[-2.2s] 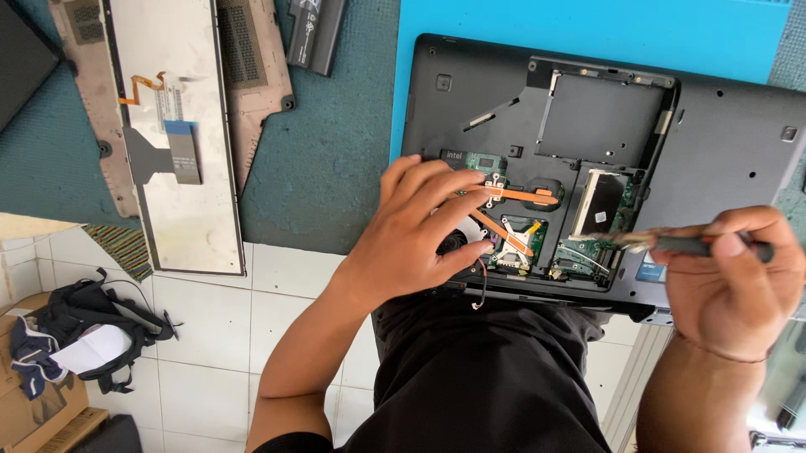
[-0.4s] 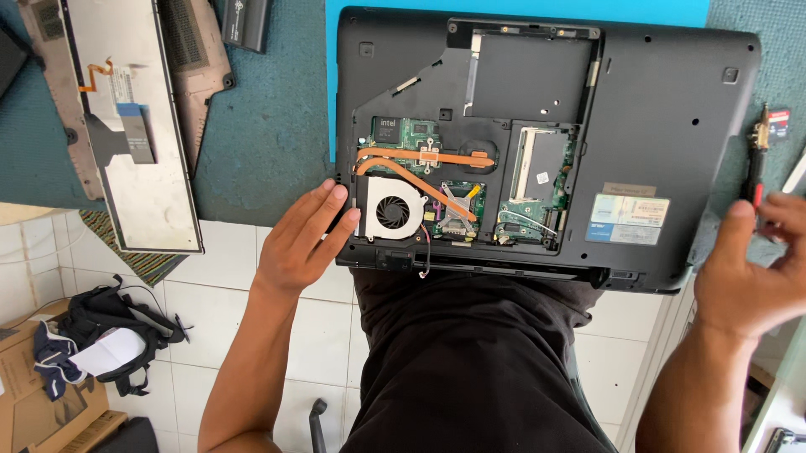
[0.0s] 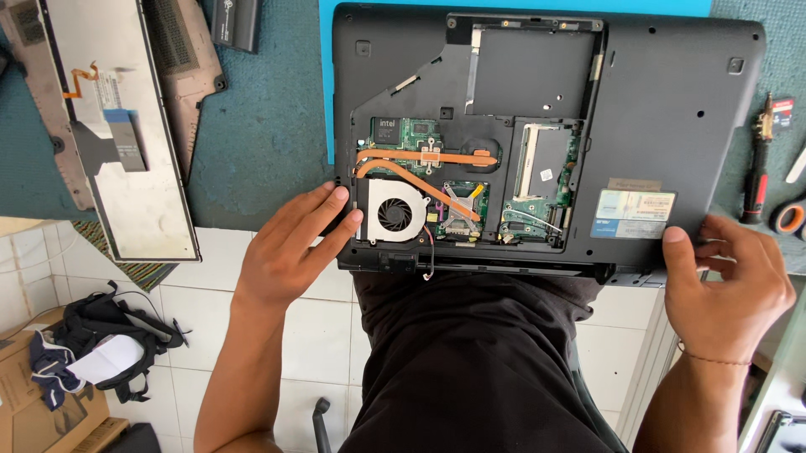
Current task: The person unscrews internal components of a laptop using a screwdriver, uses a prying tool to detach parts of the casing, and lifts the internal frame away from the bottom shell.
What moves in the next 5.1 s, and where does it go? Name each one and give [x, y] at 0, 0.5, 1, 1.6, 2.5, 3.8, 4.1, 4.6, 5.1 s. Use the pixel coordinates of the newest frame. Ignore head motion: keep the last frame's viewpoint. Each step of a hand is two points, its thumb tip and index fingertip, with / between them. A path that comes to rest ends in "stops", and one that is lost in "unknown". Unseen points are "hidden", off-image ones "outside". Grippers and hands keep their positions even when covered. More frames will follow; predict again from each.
metal tweezers: [797, 166] [797, 166] [797, 166] outside outside outside [805, 156] stops
left hand: [344, 212]/[357, 211] [325, 237]/[367, 221] [516, 260]/[520, 239] [568, 249]/[551, 243] [740, 248]/outside [751, 227]/[780, 186] outside outside [709, 203]/[770, 146]
right hand: [676, 229]/[708, 219] [773, 203]/[805, 189] [783, 188]/[800, 184] [780, 174]/[793, 169] outside [784, 175]/[802, 171] outside outside outside

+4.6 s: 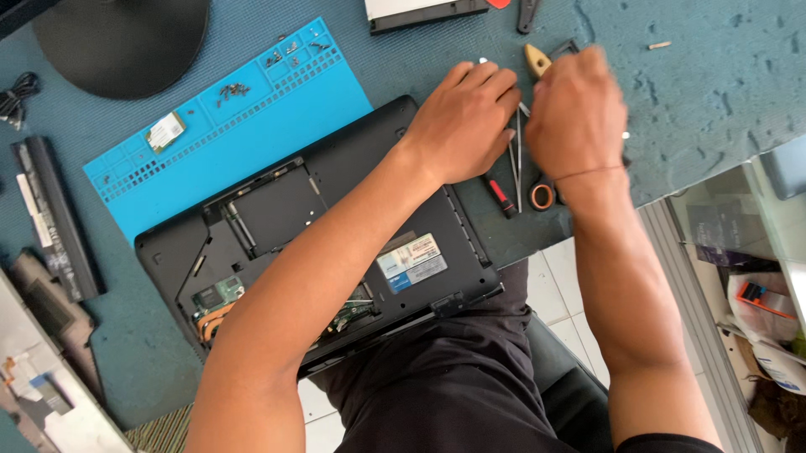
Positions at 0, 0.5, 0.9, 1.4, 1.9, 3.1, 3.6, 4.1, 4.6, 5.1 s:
thin black prying tool: hidden [544, 176] [458, 292] [391, 346] [380, 351] [370, 375] [387, 320] [401, 342] [325, 378] [317, 370]
left hand: [511, 132]/[507, 107] [385, 270]/[377, 224] [268, 377]/[254, 359] [324, 350]/[303, 340] [300, 340]/[292, 357] [314, 347]/[304, 363] [295, 356]/[283, 376] [290, 358]/[277, 380] [282, 370]/[245, 357] [275, 374]/[243, 354]
right hand: [545, 84]/[552, 90] [549, 183]/[530, 144] [412, 305]/[412, 294] [357, 329]/[365, 331] [350, 333]/[359, 335] [347, 341]/[351, 345] [356, 317]/[367, 320] [353, 316]/[370, 320] [293, 363]/[300, 359] [293, 355]/[302, 353]

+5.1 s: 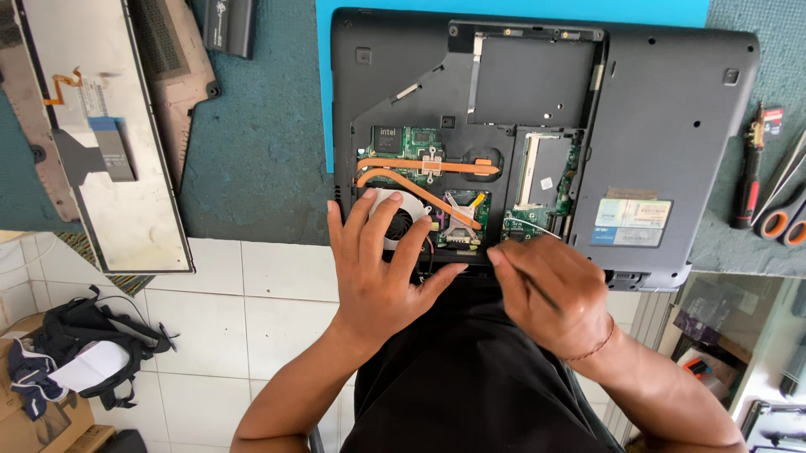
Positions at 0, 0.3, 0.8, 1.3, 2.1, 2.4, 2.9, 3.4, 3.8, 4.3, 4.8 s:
black laptop with exposed internals: [531, 151] [531, 151] [531, 151] [531, 151] [531, 151] [531, 151] [531, 151] [523, 157] [530, 164] [551, 176] [543, 177]
thin black prying tool: [531, 284] [553, 266] [590, 262] [580, 265] [542, 281] [562, 260] [766, 248] [740, 266] outside outside outside
left hand: [465, 263]/[426, 223] [465, 263]/[428, 224] [465, 263]/[429, 223] [466, 262]/[431, 224] [465, 267]/[429, 223] [464, 269]/[429, 225] [435, 295]/[401, 234] [347, 237]/[365, 236] [354, 236]/[368, 239] [350, 243]/[363, 252] [359, 248]/[368, 252]
right hand: [494, 253]/[501, 255] [508, 243]/[507, 248] [540, 247]/[529, 238] [530, 244]/[533, 247] [495, 258]/[503, 255] [512, 246]/[516, 246] [714, 223]/[650, 229] [665, 270]/[698, 302] [679, 269]/[717, 290] [768, 300]/outside [732, 296]/[788, 319]

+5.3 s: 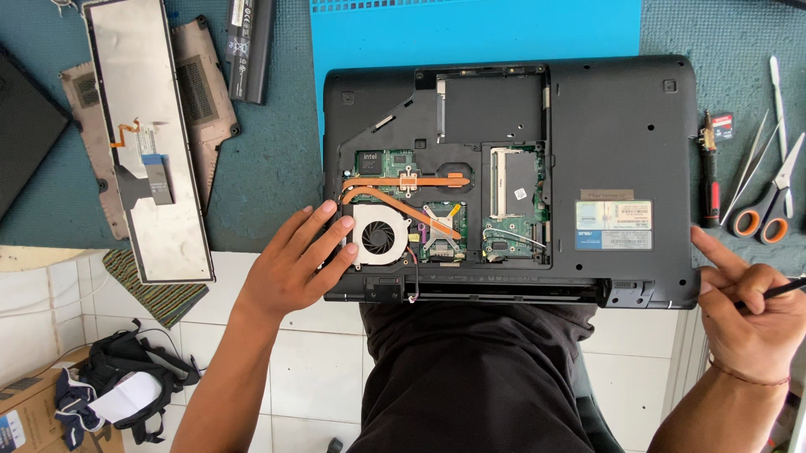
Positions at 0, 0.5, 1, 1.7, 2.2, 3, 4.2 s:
black and red screwdriver: [709, 171] [709, 171] [709, 171] [709, 171] [715, 177] [593, 244] [522, 238]
thin black prying tool: [773, 292] [773, 292] [762, 268] [772, 137] [779, 49] stops
left hand: [349, 246]/[355, 247] [347, 242]/[355, 249] [353, 242]/[361, 246] [353, 242]/[367, 236] [329, 254]/[368, 245] [552, 227]/[548, 205] [484, 246]/[471, 217]
right hand: [706, 286]/[756, 307] [704, 286]/[755, 308] [678, 271]/[723, 313] [721, 210]/[731, 236] [713, 141]/[743, 139] [586, 257]/[580, 245] [519, 248]/[520, 225]

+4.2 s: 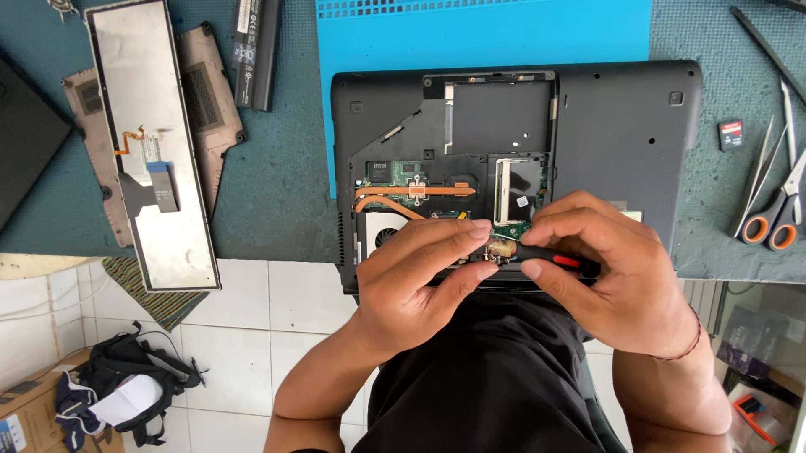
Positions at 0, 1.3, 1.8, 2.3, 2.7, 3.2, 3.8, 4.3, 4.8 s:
black and red screwdriver: [531, 254] [352, 200] [342, 208] [340, 205] [325, 203] [335, 206] [336, 213] [332, 205] [329, 205]
left hand: [493, 262]/[480, 234] [353, 242]/[329, 190] [352, 244]/[330, 193] [351, 246]/[327, 192] [352, 246]/[337, 198] [348, 245]/[338, 199] [352, 243]/[335, 200] stops
right hand: [527, 262]/[528, 239] [328, 214]/[331, 189] [319, 219]/[334, 197] [333, 209]/[337, 196] [315, 215]/[346, 219] [357, 196]/[348, 226] [352, 211]/[332, 227] [347, 193]/[337, 217] [339, 193]/[326, 215]

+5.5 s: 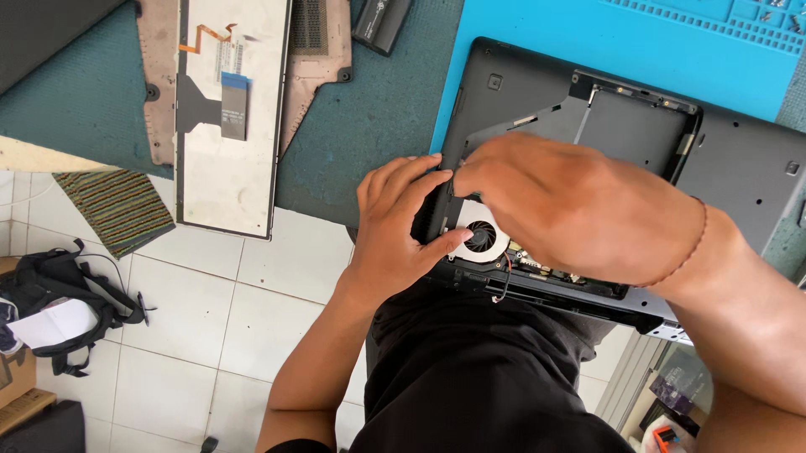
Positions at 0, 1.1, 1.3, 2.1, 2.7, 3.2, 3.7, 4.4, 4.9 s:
black and red screwdriver: hidden hidden hidden [469, 185] [494, 172] hidden hidden [487, 186] [492, 182]
right hand: [495, 184]/[465, 185] [493, 180]/[480, 199] [511, 190]/[460, 193] [477, 187]/[469, 174] [485, 166]/[500, 163] [459, 185]/[491, 198] [456, 205]/[465, 188] [486, 187]/[479, 170] [491, 188]/[489, 170]

